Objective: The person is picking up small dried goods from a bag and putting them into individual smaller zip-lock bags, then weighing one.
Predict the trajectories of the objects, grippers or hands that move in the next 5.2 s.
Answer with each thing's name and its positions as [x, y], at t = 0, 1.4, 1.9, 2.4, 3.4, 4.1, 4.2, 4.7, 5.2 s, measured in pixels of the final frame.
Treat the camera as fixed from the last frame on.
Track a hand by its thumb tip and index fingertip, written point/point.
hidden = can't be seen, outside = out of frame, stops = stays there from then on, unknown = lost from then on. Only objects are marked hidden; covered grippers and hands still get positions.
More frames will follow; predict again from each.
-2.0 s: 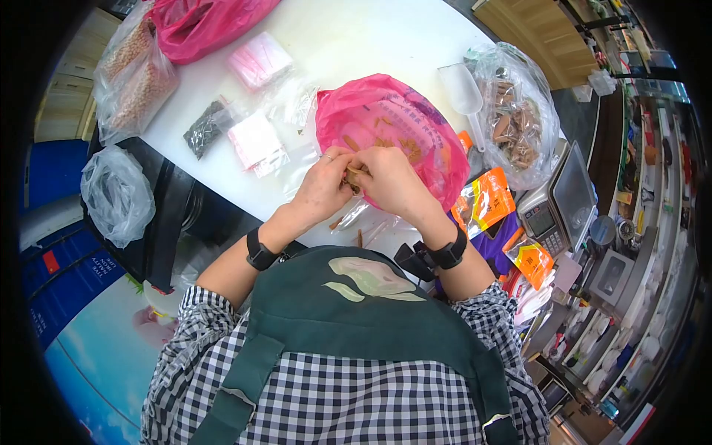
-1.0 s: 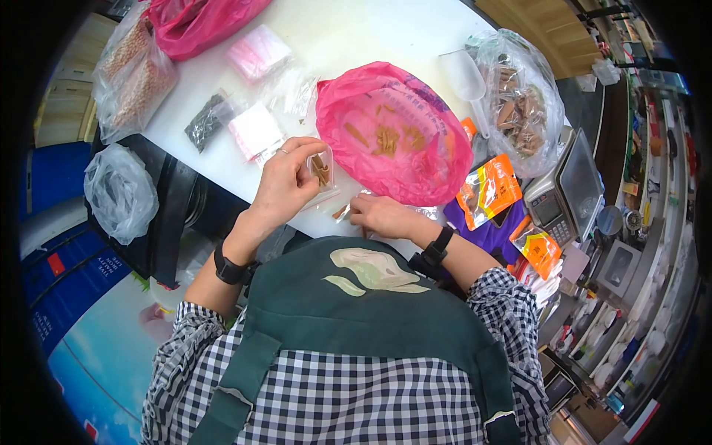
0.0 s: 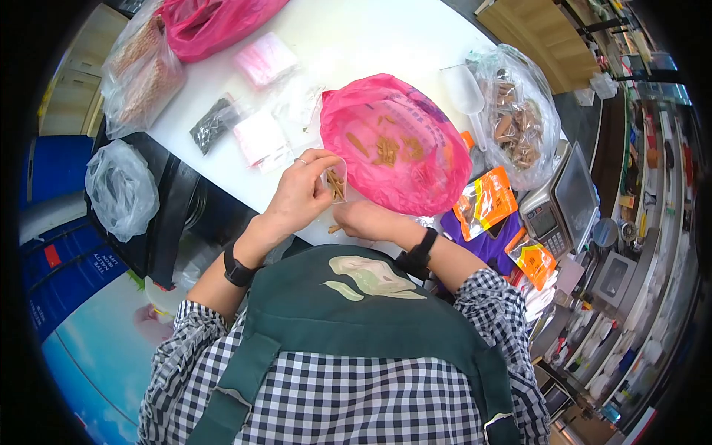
left hand: [322, 191]/[336, 163] [319, 186]/[338, 162] [324, 187]/[342, 161] [334, 182]/[351, 158] [340, 174]/[349, 153] [324, 187]/[341, 162] [321, 188]/[339, 163] unknown
right hand: [342, 225]/[342, 221] [387, 164]/[392, 141] [380, 161]/[383, 145] [382, 160]/[378, 156] [348, 170]/[345, 160] [362, 143]/[365, 137] [366, 142]/[369, 138] [376, 119]/[386, 111] [382, 121]/[380, 113]

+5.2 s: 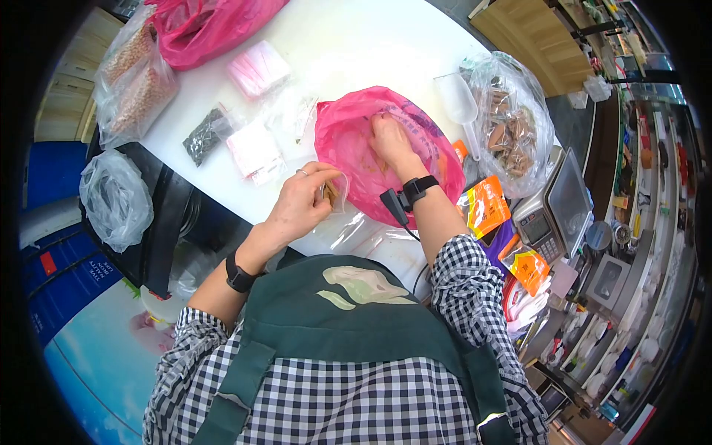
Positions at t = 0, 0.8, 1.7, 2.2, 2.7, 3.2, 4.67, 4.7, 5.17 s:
right hand: [377, 132]/[375, 124] [373, 137]/[371, 127] [404, 154]/[407, 149] [406, 156]/[408, 148] [402, 152]/[401, 147] [347, 189]/[349, 177] [381, 170]/[383, 166] [388, 165]/[391, 163] [386, 166]/[390, 167]

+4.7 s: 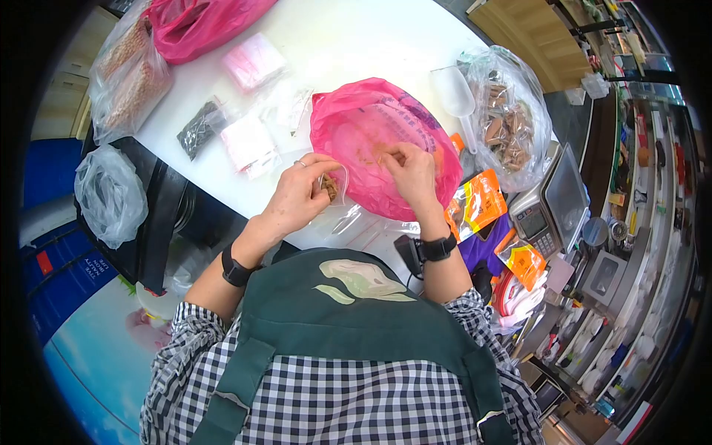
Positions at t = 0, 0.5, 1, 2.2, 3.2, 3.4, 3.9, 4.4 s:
right hand: [384, 157]/[387, 155] [381, 159]/[386, 160] [381, 163]/[383, 159] [381, 161]/[382, 157] [355, 176]/[356, 166] [368, 173]/[368, 168] [391, 153]/[393, 149] [380, 152]/[388, 153]

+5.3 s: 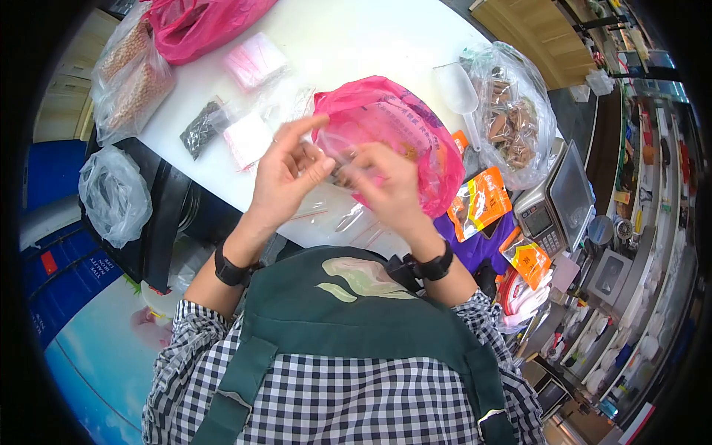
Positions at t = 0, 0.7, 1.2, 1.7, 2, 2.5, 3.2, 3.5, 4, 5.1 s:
small clear zip-lock bag of cinnamon: [336, 159] [363, 145] [362, 160] [359, 141] [367, 143] [368, 139] [354, 134] [359, 142] [365, 160] [343, 170]
left hand: [332, 172]/[329, 130] [355, 179]/[358, 147] [363, 199]/[366, 160] [360, 181]/[354, 143] [362, 179]/[356, 135] [357, 167]/[353, 141] [352, 164]/[347, 133] [361, 175]/[362, 149] [365, 184]/[366, 170] [329, 131]/[340, 137]
right hand: [347, 176]/[356, 162] [397, 129]/[399, 124] [391, 138]/[394, 136] [379, 159]/[385, 148] [368, 169]/[375, 164] [370, 167]/[381, 171] [369, 167]/[379, 167] [376, 171]/[377, 161] [387, 162]/[385, 154] [380, 158]/[377, 151]

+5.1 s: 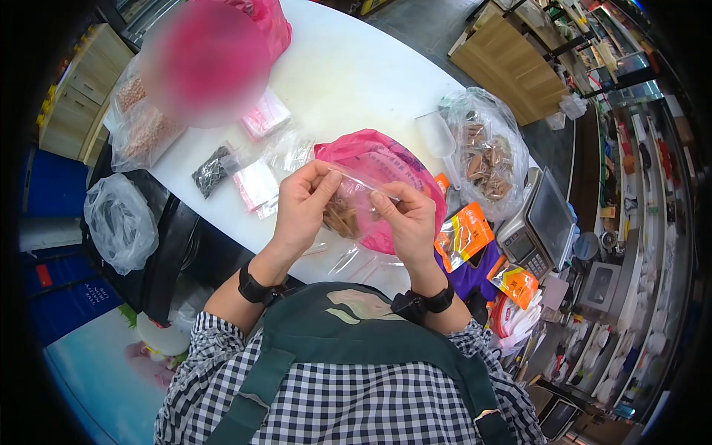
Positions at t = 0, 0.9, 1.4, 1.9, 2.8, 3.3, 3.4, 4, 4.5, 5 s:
small clear zip-lock bag of cinnamon: [347, 205] [341, 217] [341, 217] [356, 205] [351, 220] [363, 225] [365, 224] [362, 231] [395, 220] [563, 227]
left hand: [336, 174]/[344, 179] [343, 195]/[346, 197] [337, 195]/[337, 198] [330, 179]/[334, 180] [348, 190]/[353, 192] [357, 196]/[363, 201] [358, 195]/[364, 198] [371, 213]/[372, 212] [345, 185]/[350, 187] [321, 199]/[326, 206]
right hand: [375, 194]/[372, 190] [361, 205]/[368, 205] [366, 217]/[375, 218] [364, 217]/[370, 206] [369, 197]/[366, 197] [376, 206]/[373, 207] [384, 207]/[380, 208] [384, 214]/[383, 218] [432, 213]/[427, 220] [566, 227]/[563, 221]

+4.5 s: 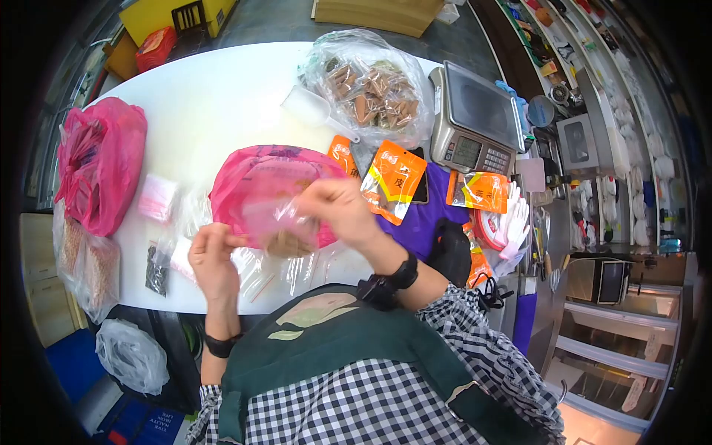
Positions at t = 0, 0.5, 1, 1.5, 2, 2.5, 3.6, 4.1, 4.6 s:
small clear zip-lock bag of cinnamon: [281, 228] [494, 109] [481, 125] [481, 125] [481, 125] [468, 111] [291, 231] [293, 227] [294, 224]
prefilled clear zip-lock bag of cinnamon: hidden hidden hidden hidden hidden hidden [383, 78] [398, 85] [475, 108]
left hand: [219, 231]/[225, 229] [222, 248]/[230, 250] [228, 249]/[236, 250] [227, 251]/[235, 252] unknown
right hand: [298, 204]/[302, 213] [497, 107]/[490, 103] [441, 140]/[430, 142] [428, 148]/[418, 150] [471, 141]/[455, 142] [482, 104]/[480, 107] [376, 82]/[390, 89] [413, 77]/[416, 78] [482, 116]/[487, 116]

